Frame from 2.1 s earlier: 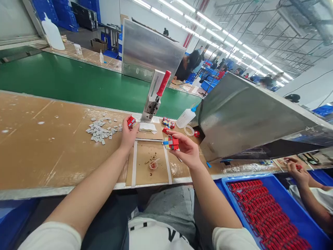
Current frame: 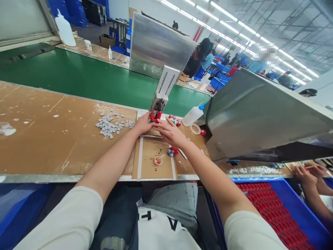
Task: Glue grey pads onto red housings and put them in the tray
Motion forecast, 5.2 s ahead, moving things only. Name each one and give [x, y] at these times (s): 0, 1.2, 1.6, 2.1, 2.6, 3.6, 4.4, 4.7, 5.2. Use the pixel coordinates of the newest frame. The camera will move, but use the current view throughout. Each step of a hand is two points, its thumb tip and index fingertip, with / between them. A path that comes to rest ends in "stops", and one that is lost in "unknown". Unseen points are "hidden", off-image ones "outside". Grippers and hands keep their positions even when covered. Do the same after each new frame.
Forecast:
red toy housing with blue and yellow parts: [173, 151] [171, 142] [177, 156] [180, 163] [182, 165] [178, 166] [178, 164] [178, 167] [178, 171]
folded sandpaper sheet: hidden [200, 152] [243, 185] [240, 185] [237, 194] [229, 187] [214, 209] [223, 208] [231, 194]
left hand: [154, 122]/[154, 114] [187, 154]/[180, 137] [194, 167]/[195, 154] [192, 168]/[202, 160] [195, 169]/[206, 161] [189, 169]/[201, 164] [206, 184]/[197, 162] [207, 187]/[200, 165] [196, 180]/[199, 170]
right hand: [163, 134]/[155, 130] [207, 155]/[207, 157] [215, 171]/[218, 167] [202, 174]/[201, 172] [203, 185]/[203, 185] [199, 181]/[202, 179] [197, 214]/[193, 211] [201, 206]/[200, 205] [202, 192]/[202, 190]

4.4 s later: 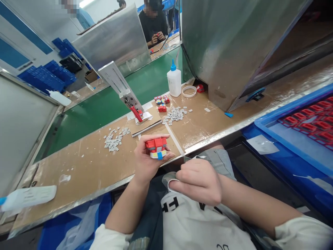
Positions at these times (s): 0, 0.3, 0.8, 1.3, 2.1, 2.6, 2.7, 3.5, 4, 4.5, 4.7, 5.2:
red toy housing with blue and yellow parts: [157, 148] [155, 151] [164, 152] [134, 126] [142, 126] [150, 125] [149, 124] [147, 126] stops
small red toy part: [162, 108] [162, 108] [162, 108] [162, 108] [155, 110] hidden hidden hidden hidden hidden hidden hidden
folded sandpaper sheet: [171, 181] [175, 177] [175, 160] [167, 100] [153, 104] [149, 116] [148, 116] [149, 117] [149, 117] [149, 114] stops
left hand: [176, 155]/[162, 139] [175, 158]/[159, 142] [174, 154]/[169, 145] [146, 130]/[135, 119] [146, 128]/[141, 121] [149, 126]/[153, 126] [148, 126]/[153, 128] [149, 128]/[152, 126] [150, 127]/[152, 127] [148, 129]/[151, 126] [149, 129]/[151, 127] [145, 127]/[149, 128]
right hand: [172, 188]/[166, 186] [178, 178]/[169, 179] [173, 165]/[168, 165] [166, 106]/[169, 104] [152, 113]/[157, 103] [149, 127]/[148, 117] [148, 128]/[147, 118] [153, 122]/[150, 123] [152, 121]/[149, 122] [153, 119]/[149, 120] [153, 120]/[150, 120] [153, 117]/[149, 117]

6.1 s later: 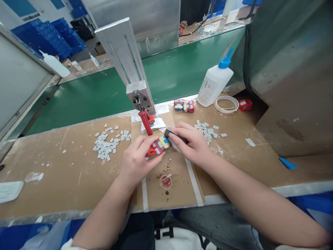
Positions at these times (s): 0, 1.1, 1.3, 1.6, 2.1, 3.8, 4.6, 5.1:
red toy car housing: [150, 119] [150, 119] [150, 119] [150, 119] [150, 119] [150, 119] [147, 121] [119, 153]
red toy housing with blue and yellow parts: [159, 146] [156, 164] [152, 162] [159, 164] [180, 114] [191, 65] stops
multicolored toy car: [184, 106] [184, 106] [184, 106] [184, 106] [184, 106] [175, 78] [173, 69] [169, 48]
folded sandpaper sheet: [174, 135] [257, 147] stops
red toggle press lever: [146, 123] [146, 123] [146, 123] [146, 123] [146, 123] [146, 123] [124, 76] [115, 53]
left hand: [161, 152]/[159, 140] [164, 161]/[162, 151] [164, 159]/[159, 150] [171, 167]/[164, 149] [149, 157]/[152, 150] [153, 159]/[157, 161] [153, 124]/[146, 117] [128, 147]/[144, 135]
right hand: [171, 135]/[167, 138] [173, 162]/[176, 131] [145, 166]/[150, 142] [151, 167]/[157, 141] [183, 118]/[179, 113] [167, 81]/[173, 76] [123, 63]/[107, 99] [136, 168]/[126, 133]

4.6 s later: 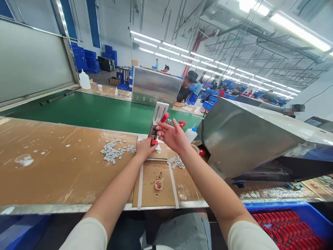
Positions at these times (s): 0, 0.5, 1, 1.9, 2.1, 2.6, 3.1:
red toy car housing: [154, 142] [156, 147] [183, 150] [175, 127] [192, 123] stops
multicolored toy car: [176, 122] [184, 119] stops
red toggle press lever: [164, 119] [164, 110] stops
left hand: [156, 145]/[153, 140] [158, 147]/[158, 147] [154, 145]/[156, 151] [157, 151]/[162, 149] [157, 153]/[161, 154] [159, 151]/[156, 151] [158, 156]/[155, 158]
right hand: [171, 117]/[158, 124] [155, 161]/[155, 141] [189, 153]/[173, 148] [175, 125]/[173, 128] [172, 132]/[173, 132] [159, 155]/[156, 151] [161, 156]/[160, 156]

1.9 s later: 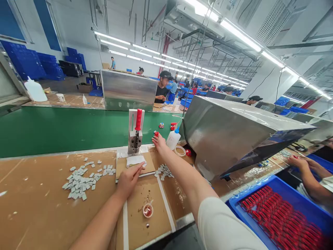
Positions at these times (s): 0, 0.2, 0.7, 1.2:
red toy car housing: [157, 134] [173, 127] stops
left hand: [141, 168]/[146, 163] [141, 170]/[146, 170] [142, 168]/[139, 169] [142, 175]/[137, 180]
right hand: [157, 131]/[156, 134] [155, 139]/[156, 139] [142, 173]/[140, 168] [145, 175]/[144, 175]

